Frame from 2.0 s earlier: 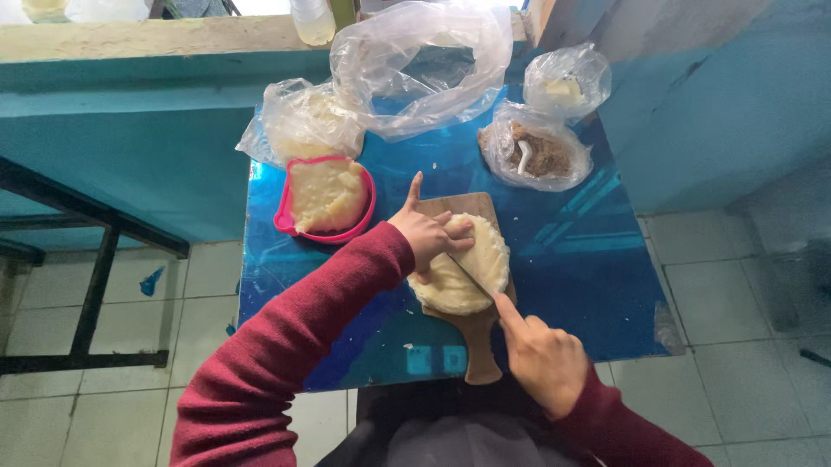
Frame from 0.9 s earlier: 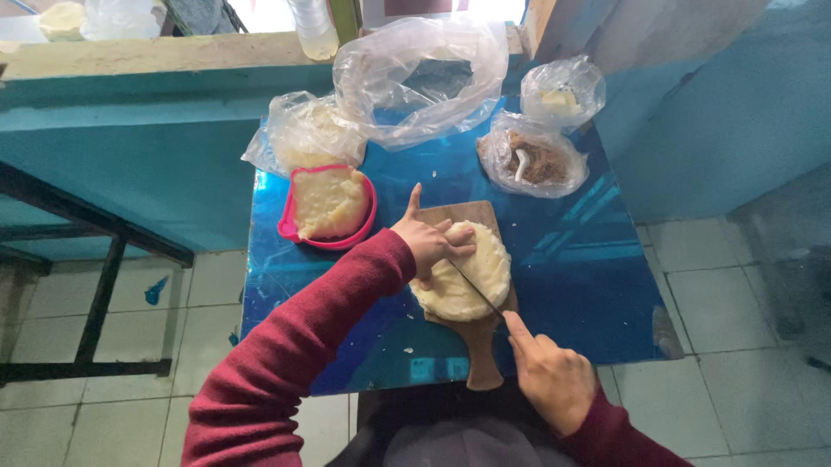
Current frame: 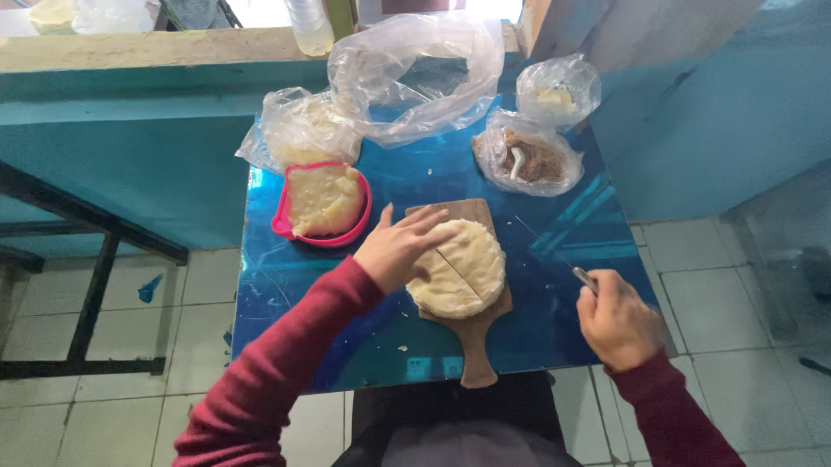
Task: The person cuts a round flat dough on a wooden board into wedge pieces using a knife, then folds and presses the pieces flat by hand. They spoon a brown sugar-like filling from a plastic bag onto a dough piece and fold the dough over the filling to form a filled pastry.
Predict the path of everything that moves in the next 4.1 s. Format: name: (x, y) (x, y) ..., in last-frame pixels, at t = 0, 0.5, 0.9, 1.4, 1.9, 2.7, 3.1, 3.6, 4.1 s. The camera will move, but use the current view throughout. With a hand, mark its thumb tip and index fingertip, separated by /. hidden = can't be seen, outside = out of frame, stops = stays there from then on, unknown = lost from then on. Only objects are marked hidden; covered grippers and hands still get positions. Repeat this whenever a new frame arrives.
metal kitchen knife: (571, 267) (518, 217) (518, 217) (518, 217) (518, 217) (512, 278) (510, 282) (486, 297) (468, 283)
flat pale dough: (457, 270) (463, 264) (465, 270) (466, 274) (468, 273) (468, 273) (466, 274) (479, 268) (479, 268)
left hand: (423, 278)/(452, 232) (433, 260)/(408, 254) (434, 261)/(415, 251) (434, 263)/(432, 247) (441, 260)/(426, 250) (452, 328)/(470, 306) (452, 318)/(456, 305) (457, 305)/(439, 254) (460, 308)/(443, 258)
right hand: (587, 289)/(596, 277) (511, 258)/(505, 231) (441, 253)/(421, 227) (444, 257)/(436, 242) (565, 282)/(581, 236) (533, 318)/(533, 294) (528, 319)/(527, 278) (502, 330)/(497, 284) (483, 322)/(481, 275)

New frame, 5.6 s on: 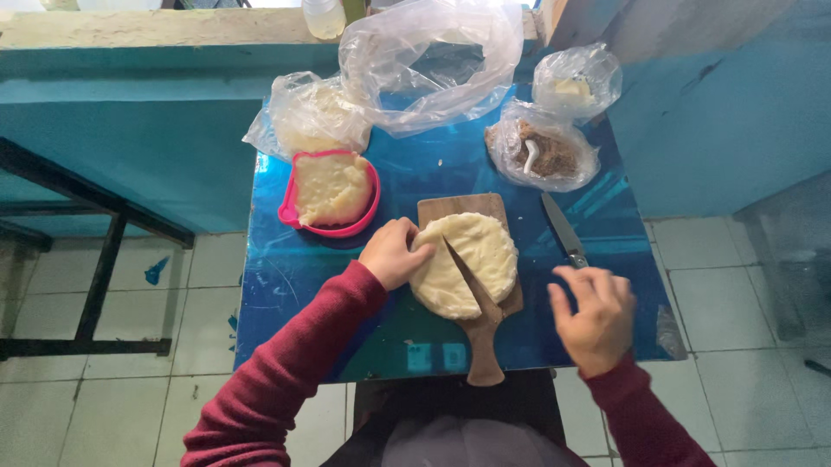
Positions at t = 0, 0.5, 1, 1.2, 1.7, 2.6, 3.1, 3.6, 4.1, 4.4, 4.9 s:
metal kitchen knife: (571, 246) (571, 246) (571, 246) (571, 246) (571, 246) (571, 246) (571, 246) (571, 246) (571, 246) (574, 260) (545, 278)
flat pale dough: (467, 263) (460, 273) (514, 250) (509, 251) (491, 257) (491, 263) (497, 259) (469, 262) (487, 253) (478, 260) (478, 260)
left hand: (432, 250)/(413, 243) (435, 265)/(447, 247) (480, 236)/(481, 223) (503, 289)/(500, 288) (506, 289)/(515, 295) (479, 291)/(456, 279) (490, 287)/(478, 254) (459, 276)/(447, 247) (494, 299)/(475, 226) (489, 291)/(480, 220) (488, 346)/(468, 275)
right hand: (556, 288)/(561, 270) (472, 327)/(466, 288) (560, 244)/(559, 218) (528, 222)/(520, 172) (469, 230)/(440, 198) (463, 252)/(443, 228) (513, 239)/(495, 201) (496, 267)/(480, 229) (560, 285)/(573, 243) (583, 300)/(610, 290) (559, 311)/(560, 304)

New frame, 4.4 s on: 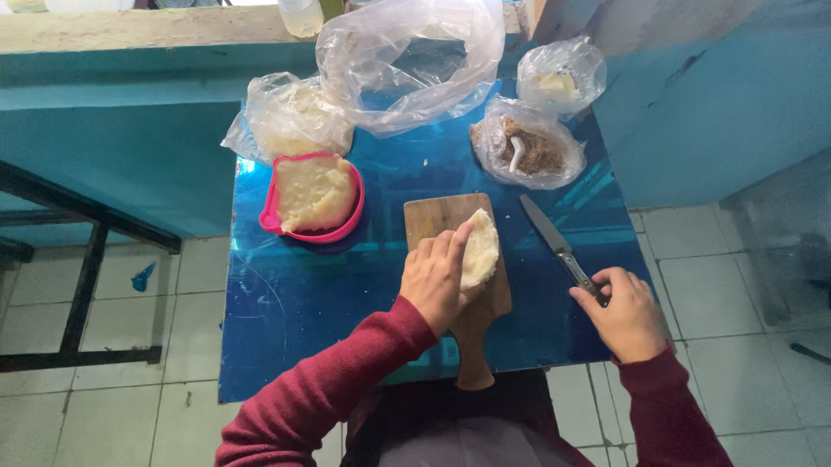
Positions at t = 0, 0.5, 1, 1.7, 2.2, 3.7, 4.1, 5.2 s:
metal kitchen knife: (564, 254) (525, 273) (474, 282) (480, 275) (483, 276) (505, 284) (512, 283) (523, 296)
left hand: (479, 288)/(468, 218) (479, 344)/(457, 274) (420, 278)/(417, 233) (437, 293)/(484, 245) (429, 290)/(478, 254) (422, 292)/(481, 256) (424, 297)/(480, 257) (418, 291)/(477, 252)
right hand: (574, 293)/(600, 282) (549, 307)/(550, 299) (518, 315)/(518, 288) (518, 315)/(515, 287) (516, 315)/(516, 288) (514, 320)/(518, 303) (525, 328)/(530, 316) (511, 317)/(524, 315)

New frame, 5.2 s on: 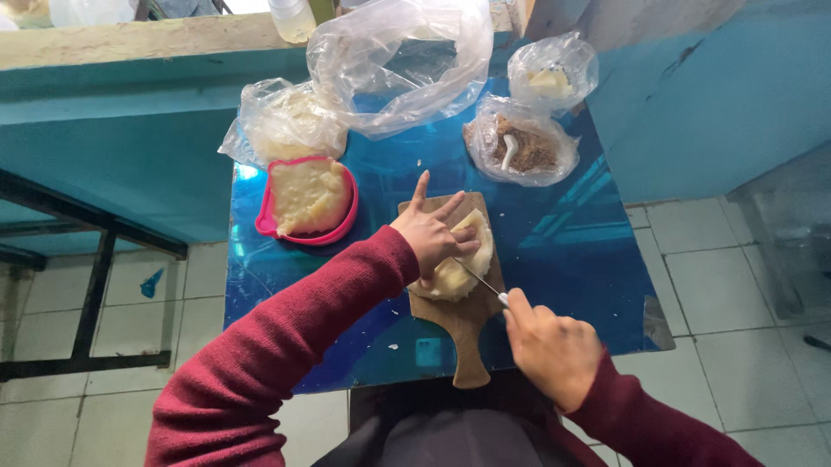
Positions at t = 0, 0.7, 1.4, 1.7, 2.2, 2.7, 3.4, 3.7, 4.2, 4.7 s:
metal kitchen knife: (495, 291) (482, 281) (492, 295) (489, 290) (499, 299) (592, 280) (579, 273) (574, 270) (565, 265) (466, 276)
flat pale dough: (460, 266) (460, 266) (460, 266) (460, 266) (460, 266) (460, 266) (470, 248) (475, 261) (472, 253) (472, 253)
left hand: (418, 289)/(475, 249) (423, 288)/(479, 246) (425, 287)/(481, 246) (422, 286)/(480, 242) (425, 288)/(481, 244) (443, 254)/(445, 220) (452, 285)/(431, 259) (446, 283)/(438, 257) (441, 272)/(435, 256) (439, 273)/(430, 263)
right hand: (508, 313)/(520, 311) (491, 292)/(503, 290) (508, 309)/(514, 297) (503, 306)/(509, 292) (515, 320)/(520, 307) (605, 302)/(610, 279) (502, 262)/(478, 233) (465, 250)/(438, 231) (578, 296)/(592, 286) (493, 319)/(492, 288)

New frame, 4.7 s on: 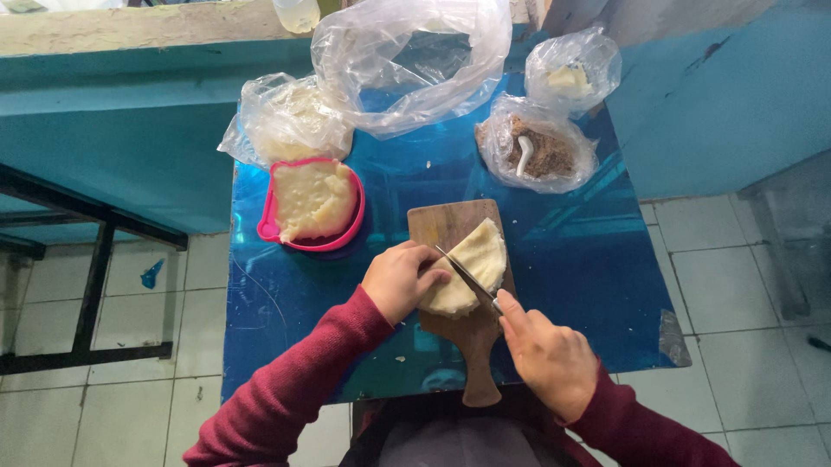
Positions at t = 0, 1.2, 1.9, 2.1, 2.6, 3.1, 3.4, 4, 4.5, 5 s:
metal kitchen knife: (486, 296) (509, 250) stops
flat pale dough: (480, 254) (480, 254) (480, 254) (480, 254) (480, 254) (480, 254) (488, 263) (455, 251) (423, 225) (429, 236)
pale dough wedge: (449, 293) (452, 329) (301, 62) (263, 72) (276, 104) (294, 122) stops
left hand: (447, 275)/(437, 263) (447, 336)/(442, 297) (288, 57)/(198, 41) (284, 64)/(271, 72) (252, 32)/(263, 30) (308, 139)/(261, 95) (440, 246)/(433, 215) (451, 269)/(459, 254) (438, 247)/(433, 220) (408, 205)/(442, 218)
right hand: (503, 325)/(503, 292) (528, 301)/(540, 256) (266, 32)/outside (218, 44)/(228, 11) (242, 123)/(246, 122) (413, 201)/(399, 191) (496, 263)/(470, 233) (469, 243)/(451, 234) (436, 232)/(427, 194) (448, 229)/(448, 224)

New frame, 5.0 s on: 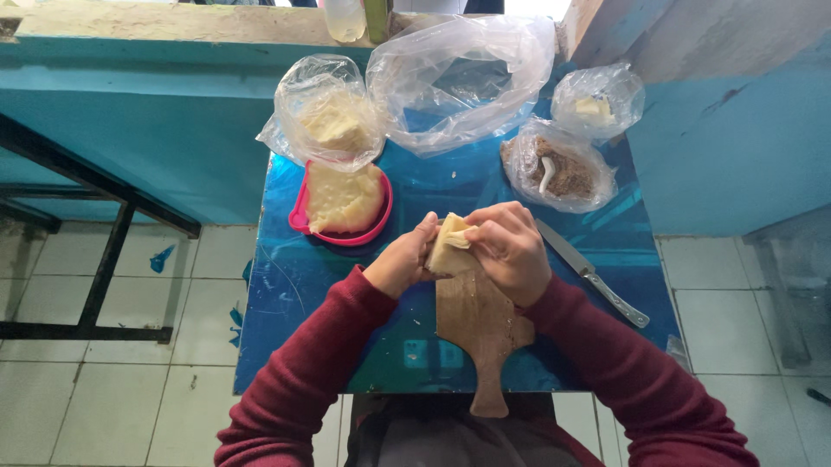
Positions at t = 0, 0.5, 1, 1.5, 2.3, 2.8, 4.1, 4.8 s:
flat pale dough: (451, 246) (506, 249) (493, 270) (485, 258) (475, 269) (478, 273) (473, 273) (467, 271)
pink bowl of pale paste: (343, 202) (343, 202) (343, 202) (343, 202) (344, 205) (380, 261) (385, 209) (385, 209)
clear plastic bag of dough: (326, 114) (326, 114) (327, 109) (326, 117) (332, 136) (332, 136) (325, 122) (329, 133)
left hand: (430, 215)/(461, 231) (427, 182)/(435, 182) (330, 86)/(317, 71) (375, 137)/(360, 124) (374, 241)/(373, 235) (395, 325)/(397, 314) (408, 134)/(366, 156) (467, 147)/(481, 105)
right hand: (470, 241)/(471, 236) (524, 244)/(538, 232) (506, 264)/(516, 251) (493, 244)/(503, 238) (481, 257)/(485, 245) (483, 261)/(489, 250) (481, 261)/(482, 248) (477, 259)/(489, 256)

